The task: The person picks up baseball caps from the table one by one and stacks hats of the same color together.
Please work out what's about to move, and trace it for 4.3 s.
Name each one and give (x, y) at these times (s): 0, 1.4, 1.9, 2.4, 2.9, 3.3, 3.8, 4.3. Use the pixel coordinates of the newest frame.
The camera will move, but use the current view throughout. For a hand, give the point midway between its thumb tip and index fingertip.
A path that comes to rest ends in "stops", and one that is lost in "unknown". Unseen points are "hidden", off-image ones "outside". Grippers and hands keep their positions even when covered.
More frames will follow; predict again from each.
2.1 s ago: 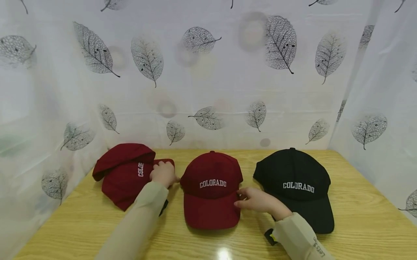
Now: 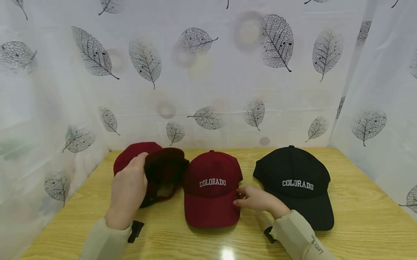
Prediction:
red Colorado baseball cap: (160, 173) (205, 153) (213, 158) (213, 171) (213, 180) (214, 180) (213, 182) (212, 190)
left hand: (144, 161) (177, 138) (202, 161) (206, 193) (204, 206) (198, 205) (188, 186) (187, 196)

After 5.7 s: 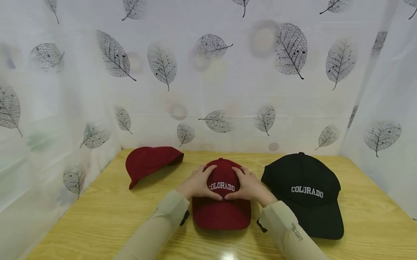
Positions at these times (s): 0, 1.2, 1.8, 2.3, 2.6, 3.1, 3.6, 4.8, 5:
left hand: (219, 181) (193, 180) (194, 199) (209, 186) (213, 189) (212, 187) (211, 184) (162, 165) (156, 164)
right hand: (229, 181) (240, 182) (238, 198) (239, 181) (232, 181) stops

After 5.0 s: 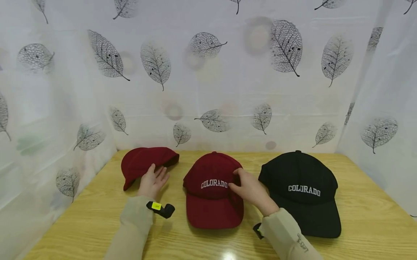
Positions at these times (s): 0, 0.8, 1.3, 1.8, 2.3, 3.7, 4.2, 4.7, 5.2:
red Colorado baseball cap: (147, 162) (146, 157) (153, 145) (173, 148) (197, 160) (208, 164) (207, 151) (206, 147) (201, 147)
left hand: (151, 166) (137, 148) (147, 136) (166, 139) (176, 144) (176, 158) unknown
right hand: (231, 180) (231, 180) (232, 178) (235, 168) (235, 167) (242, 159) (246, 156) stops

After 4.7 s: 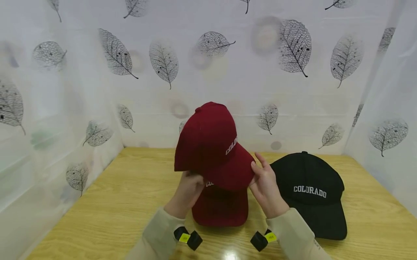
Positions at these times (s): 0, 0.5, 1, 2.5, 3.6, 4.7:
red Colorado baseball cap: (212, 146) (208, 146) (205, 150) (218, 174) (218, 186) (212, 183)
left hand: (203, 174) (204, 156) (191, 151) (195, 176) (197, 188) (193, 189)
right hand: (254, 156) (251, 157) (247, 159) (239, 175) (239, 186) (238, 186)

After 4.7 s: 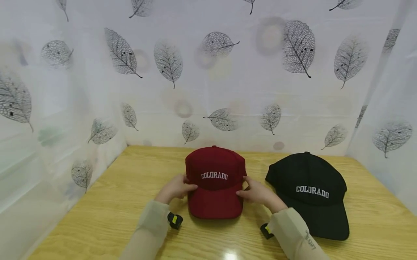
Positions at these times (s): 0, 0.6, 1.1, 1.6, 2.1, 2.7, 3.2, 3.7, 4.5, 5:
red Colorado baseball cap: (215, 182) (217, 183) (217, 180) (217, 181) (217, 182) (205, 178) (198, 175) stops
left hand: (196, 188) (204, 170) (216, 174) (214, 176) (197, 184) (187, 179) (182, 176) (201, 181) (270, 197) (284, 205)
right hand: (240, 186) (235, 171) (222, 175) (224, 177) (242, 188) (224, 186) (217, 185) (249, 185) (324, 195) (337, 208)

